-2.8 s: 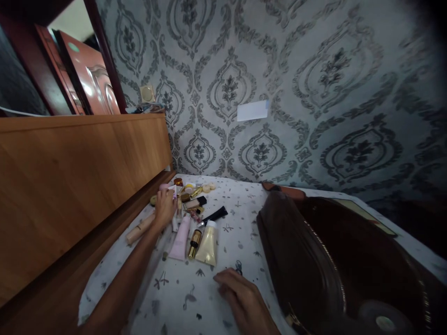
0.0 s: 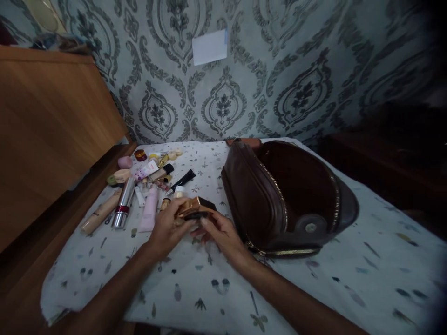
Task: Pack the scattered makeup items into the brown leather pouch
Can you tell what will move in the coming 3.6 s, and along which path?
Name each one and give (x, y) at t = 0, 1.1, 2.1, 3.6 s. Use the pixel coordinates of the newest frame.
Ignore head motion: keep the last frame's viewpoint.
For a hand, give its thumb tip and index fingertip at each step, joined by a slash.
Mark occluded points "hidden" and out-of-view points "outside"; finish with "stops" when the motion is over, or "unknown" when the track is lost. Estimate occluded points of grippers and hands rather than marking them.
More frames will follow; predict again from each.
square gold compact with glittery lid: (196, 208) (197, 211) (231, 229) (368, 228)
left hand: (194, 219)/(191, 203) (177, 203)/(183, 199) (201, 230)/(223, 234) (319, 227)/(393, 230)
right hand: (200, 218)/(197, 218) (210, 212)/(205, 201) (255, 237)/(257, 211) outside/(388, 201)

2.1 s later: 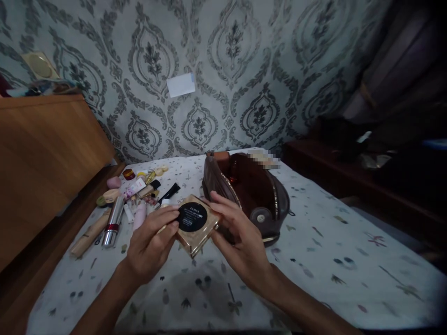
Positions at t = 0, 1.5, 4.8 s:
square gold compact with glittery lid: (195, 223) (279, 209) hidden
left hand: (174, 228)/(184, 224) (249, 213)/(273, 207) (229, 196)/(240, 186)
right hand: (214, 228)/(208, 207) (307, 201)/(281, 191) (238, 205)/(230, 204)

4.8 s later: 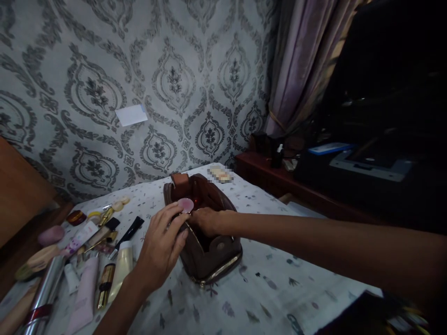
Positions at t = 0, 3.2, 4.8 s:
right hand: (200, 230)/(194, 230) (193, 222)/(193, 214) unknown

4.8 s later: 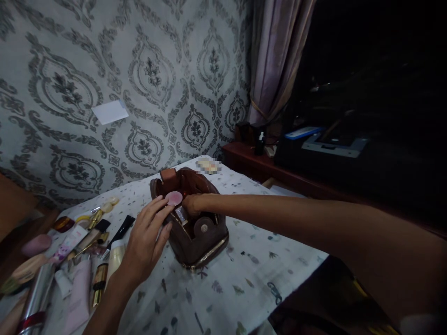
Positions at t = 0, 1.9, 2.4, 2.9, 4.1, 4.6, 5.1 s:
white and pink tube with purple print: (70, 243) (70, 243) (70, 243) (70, 243) (65, 240) (87, 239) (101, 238)
left hand: (167, 223)/(176, 206) (168, 223)/(176, 206) (168, 223)/(175, 205) (146, 241)/(150, 222) (67, 252)/(60, 250) (83, 248)/(84, 241) (94, 246)/(95, 238)

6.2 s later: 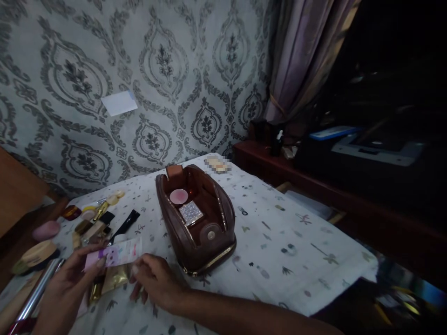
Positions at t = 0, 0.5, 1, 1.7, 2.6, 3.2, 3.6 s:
white and pink tube with purple print: (115, 254) (118, 255) (117, 258) (114, 261) (137, 271) stops
left hand: (102, 257)/(100, 246) (108, 257)/(101, 239) (108, 253)/(102, 240) (103, 254)/(102, 236) (92, 257)/(100, 249) (107, 219)/(103, 214) (106, 216)/(102, 212)
right hand: (130, 268)/(132, 272) (128, 268)/(136, 267) (130, 270)/(134, 268) (129, 268)/(138, 265) (136, 270)/(143, 245) (139, 269)/(135, 266) (140, 268)/(136, 265)

